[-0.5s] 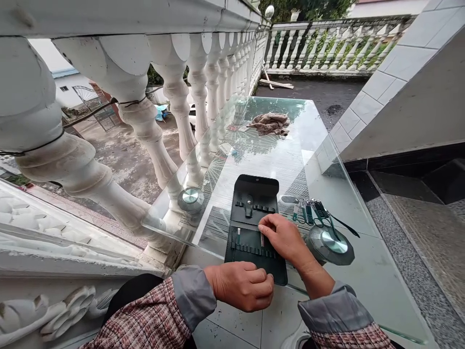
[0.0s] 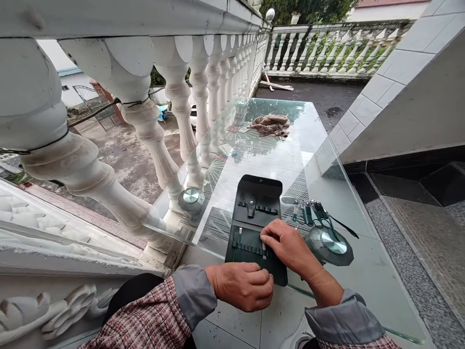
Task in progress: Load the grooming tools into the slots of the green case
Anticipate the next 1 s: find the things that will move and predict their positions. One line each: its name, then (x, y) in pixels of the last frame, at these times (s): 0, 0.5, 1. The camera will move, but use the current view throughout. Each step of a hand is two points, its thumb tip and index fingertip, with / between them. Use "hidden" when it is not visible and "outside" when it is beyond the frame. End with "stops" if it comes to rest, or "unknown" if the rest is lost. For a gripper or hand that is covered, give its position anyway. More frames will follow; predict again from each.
left hand: (268, 300)/(268, 292) (269, 296)/(275, 288) (272, 303)/(278, 294)
right hand: (264, 235)/(265, 242) (301, 228)/(297, 228) (301, 229)/(302, 237)

